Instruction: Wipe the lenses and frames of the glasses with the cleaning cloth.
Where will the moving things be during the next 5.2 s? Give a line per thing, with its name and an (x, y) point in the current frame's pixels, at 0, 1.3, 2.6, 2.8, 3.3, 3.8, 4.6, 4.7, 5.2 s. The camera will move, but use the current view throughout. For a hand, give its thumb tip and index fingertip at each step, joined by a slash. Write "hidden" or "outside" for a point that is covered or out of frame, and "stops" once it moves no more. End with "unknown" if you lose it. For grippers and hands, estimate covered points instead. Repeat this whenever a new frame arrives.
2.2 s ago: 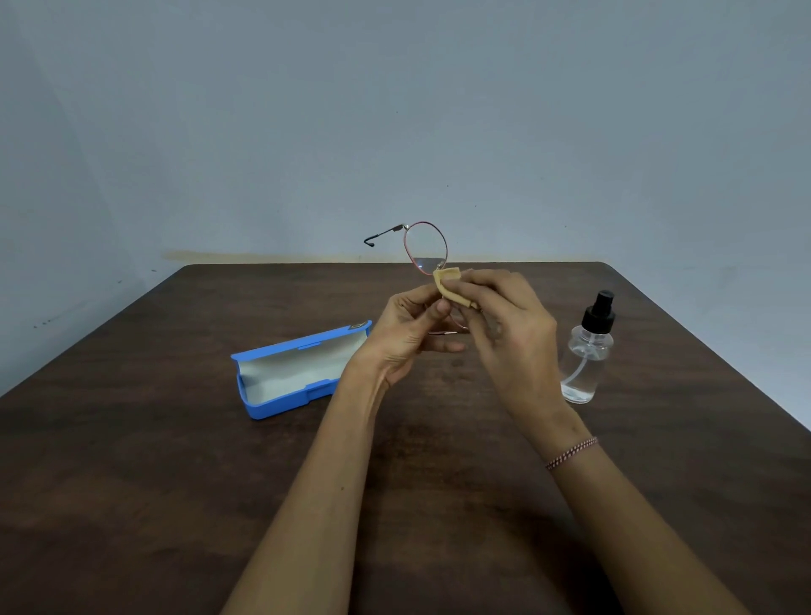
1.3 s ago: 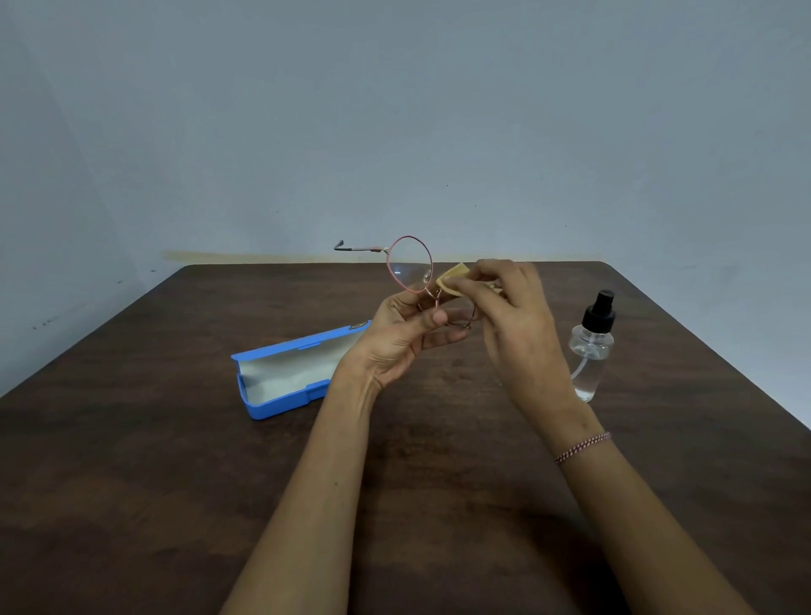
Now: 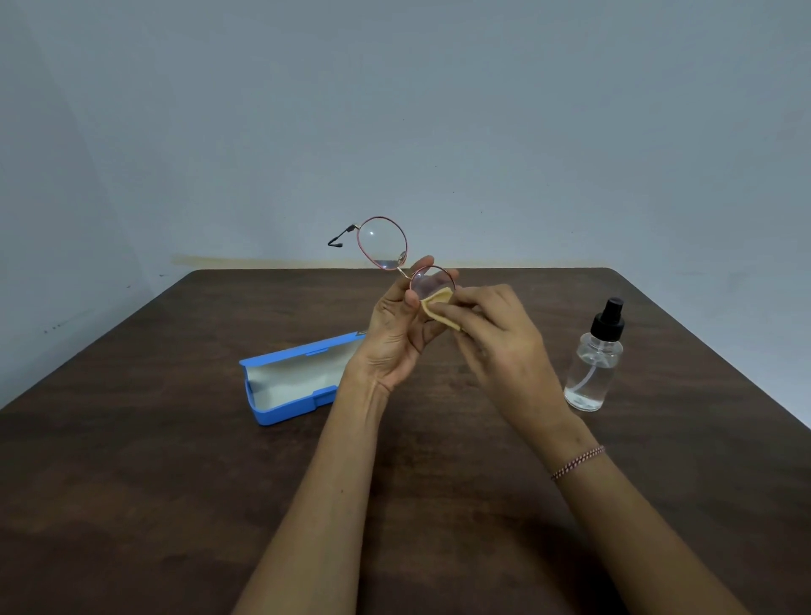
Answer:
red wire-frame glasses: (405, 273) (419, 281) (420, 287) (397, 279) (424, 289) (426, 286) (397, 272) (400, 273) (410, 275)
yellow cleaning cloth: (438, 307) (459, 296) (441, 299) (440, 304) (465, 296) (465, 296) (440, 310) (451, 303) (453, 303)
left hand: (429, 290)/(445, 260) (443, 299)/(460, 271) (449, 303)/(457, 262) (424, 294)/(437, 262) (449, 299)/(463, 270) (447, 301)/(465, 271) (420, 280)/(433, 251) (421, 281)/(436, 251) (433, 286)/(449, 256)
right hand: (454, 318)/(440, 295) (467, 307)/(460, 286) (462, 316)/(441, 284) (461, 318)/(441, 291) (480, 306)/(470, 276) (475, 308)/(466, 277) (455, 321)/(441, 296) (467, 314)/(451, 290) (463, 316)/(449, 290)

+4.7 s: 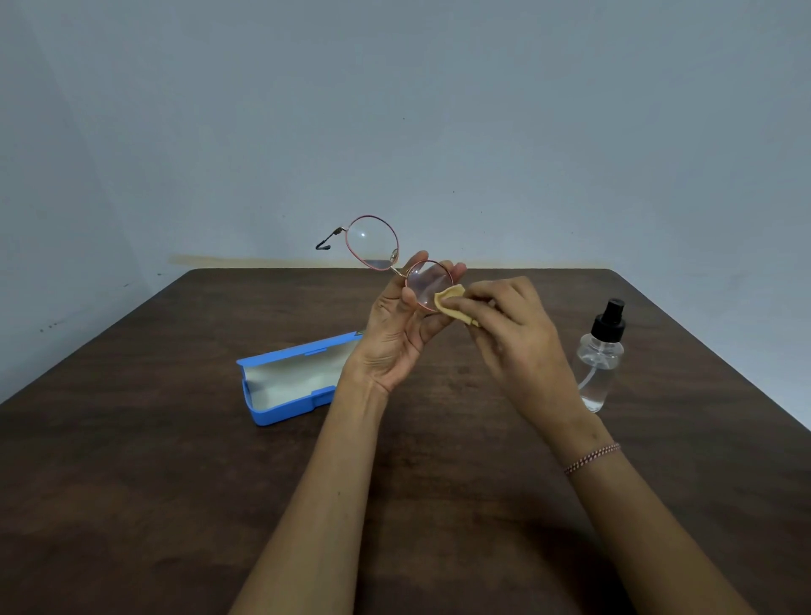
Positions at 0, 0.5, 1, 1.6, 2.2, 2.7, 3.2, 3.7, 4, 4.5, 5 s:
red wire-frame glasses: (399, 271) (410, 274) (442, 291) (443, 290) (399, 270) (418, 289) (430, 292) (438, 312) (431, 318) (427, 312) (432, 309)
yellow cleaning cloth: (451, 302) (453, 302) (469, 292) (468, 292) (484, 309) (460, 340) (481, 320) (501, 306) (498, 308) (489, 308) (483, 309)
left hand: (421, 280)/(436, 250) (433, 285)/(449, 255) (463, 307)/(477, 281) (459, 304)/(474, 274) (416, 280)/(430, 248) (441, 296)/(456, 260) (440, 292)/(454, 269) (459, 316)/(463, 303) (464, 330)/(460, 314) (461, 321)/(454, 304) (470, 322)/(458, 298)
right hand: (467, 314)/(451, 289) (463, 316)/(449, 290) (490, 308)/(475, 276) (489, 309)/(470, 274) (489, 301)/(495, 278) (461, 322)/(446, 322) (484, 308)/(503, 299) (497, 306)/(524, 291) (489, 313)/(500, 295) (513, 300)/(492, 303) (485, 316)/(484, 299)

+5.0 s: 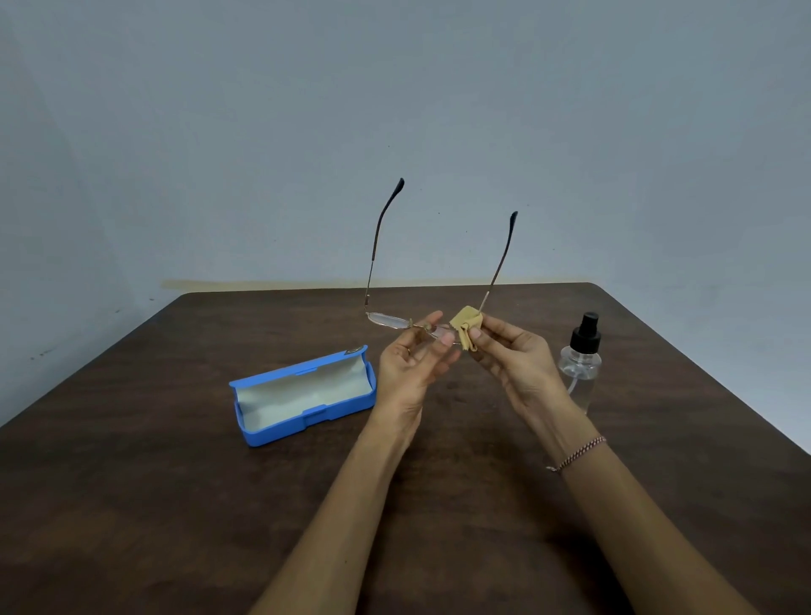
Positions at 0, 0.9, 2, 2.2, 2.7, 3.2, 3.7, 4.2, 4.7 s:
yellow cleaning cloth: (466, 326) (466, 328) (508, 288) (513, 280) (460, 324) (462, 324) (473, 316) (518, 276) (453, 333)
left hand: (454, 338)/(443, 315) (450, 342)/(442, 316) (431, 353)/(446, 348) (432, 359)/(446, 341) (424, 342)/(433, 321) (430, 345)/(435, 324) (435, 346)/(441, 327) (429, 360)/(438, 336) (429, 348)/(435, 322)
right hand: (469, 332)/(468, 316) (463, 331)/(467, 314) (510, 286)/(522, 265) (516, 281)/(527, 252) (457, 326)/(469, 303) (460, 325)/(470, 308) (470, 318)/(480, 300) (517, 278)/(533, 252) (448, 336)/(460, 316)

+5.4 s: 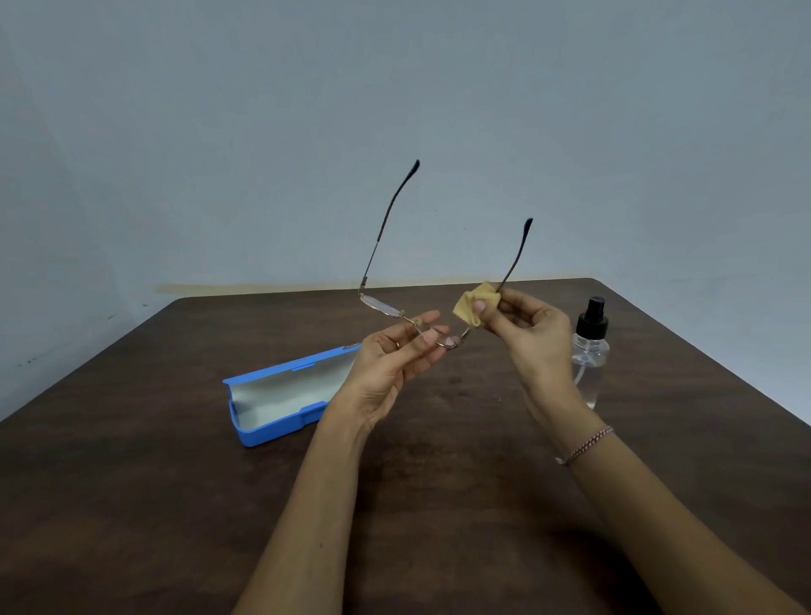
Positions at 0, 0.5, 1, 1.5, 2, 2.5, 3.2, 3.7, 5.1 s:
red wire-frame glasses: (409, 321) (417, 336) (430, 346) (428, 333) (440, 329) (444, 325) (463, 341) (454, 346) (463, 345)
yellow cleaning cloth: (476, 304) (524, 265) (537, 264) (544, 261) (562, 237) (402, 285) (420, 285) (404, 300) (407, 317)
left hand: (435, 338)/(441, 318) (442, 357)/(449, 335) (396, 310)/(397, 287) (407, 322)/(409, 299) (421, 329)/(417, 307) (433, 329)/(425, 307) (456, 349)/(441, 326) (451, 349)/(441, 334) (454, 350)/(453, 339)
right hand: (475, 304)/(485, 288) (523, 265)/(538, 240) (538, 260)/(549, 240) (542, 258)/(561, 233) (563, 244)/(582, 222) (407, 288)/(406, 273) (421, 287)/(427, 262) (402, 301)/(409, 279) (405, 320)/(408, 302)

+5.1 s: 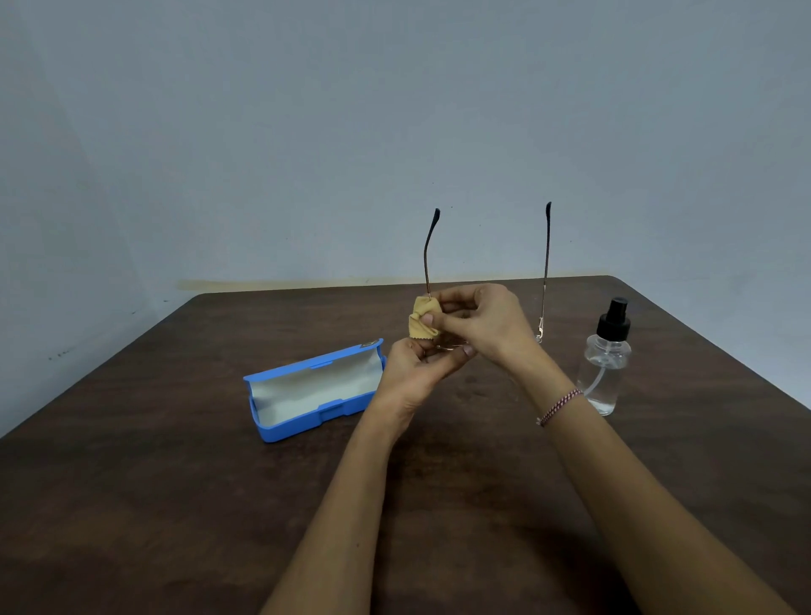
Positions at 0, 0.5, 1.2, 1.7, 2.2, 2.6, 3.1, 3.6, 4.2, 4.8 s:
red wire-frame glasses: (480, 345) (506, 377) (499, 368) (485, 358) (491, 358) (496, 374) (500, 384) (501, 385) (483, 357) (480, 355)
yellow cleaning cloth: (424, 317) (464, 258) (450, 281) (431, 337) (433, 327) (441, 297) (469, 254) (457, 275) (437, 318) (431, 317)
left hand: (471, 350)/(470, 339) (493, 379)/(489, 360) (480, 375)/(478, 349) (467, 368)/(464, 352) (471, 373)/(471, 355) (477, 385)/(477, 364) (479, 393)/(480, 374) (478, 393)/(480, 372) (466, 363)/(461, 349) (463, 356)/(461, 343)
right hand: (422, 320)/(425, 302) (465, 263)/(476, 239) (450, 285)/(454, 261) (430, 344)/(423, 319) (432, 333)/(426, 307) (441, 301)/(441, 276) (468, 258)/(477, 230) (458, 279)/(463, 251) (437, 325)/(436, 303) (429, 323)/(430, 295)

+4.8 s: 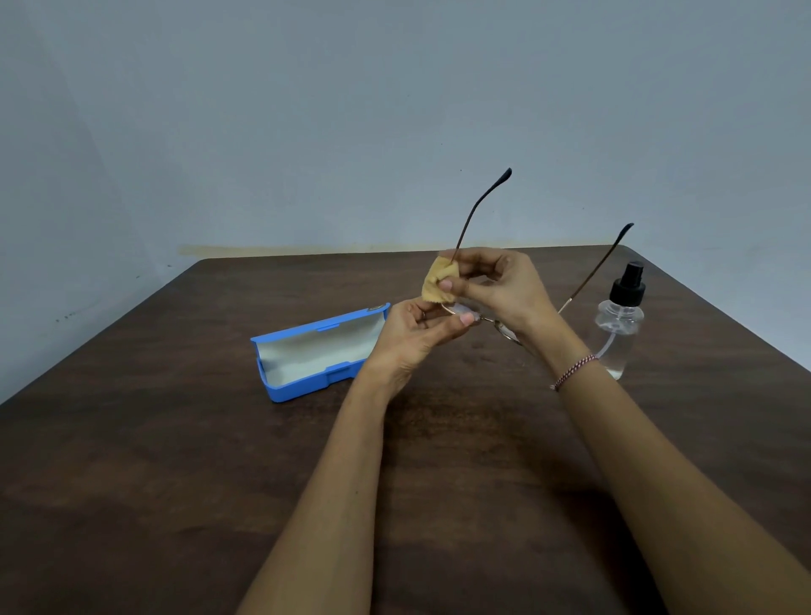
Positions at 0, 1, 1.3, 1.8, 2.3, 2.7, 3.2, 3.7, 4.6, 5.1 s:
red wire-frame glasses: (489, 320) (497, 327) (494, 329) (487, 326) (485, 328) (485, 319) (487, 319) (489, 330) (472, 298) (473, 301)
yellow cleaning cloth: (440, 280) (482, 215) (507, 195) (514, 194) (515, 193) (447, 262) (446, 262) (512, 194) (541, 302) (533, 321)
left hand: (472, 320)/(470, 307) (479, 331)/(476, 302) (477, 331)/(475, 304) (471, 330)/(466, 300) (470, 329)/(464, 300) (468, 324)/(466, 299) (470, 325)/(468, 303) (475, 333)/(470, 308) (457, 301)/(449, 281) (448, 297)/(452, 286)
right hand: (438, 286)/(439, 258) (479, 220)/(521, 196) (500, 201)/(548, 176) (513, 200)/(539, 185) (526, 190)/(530, 169) (450, 268)/(453, 236) (444, 267)/(467, 227) (512, 200)/(548, 183) (544, 267)/(541, 270) (529, 286)/(527, 292)

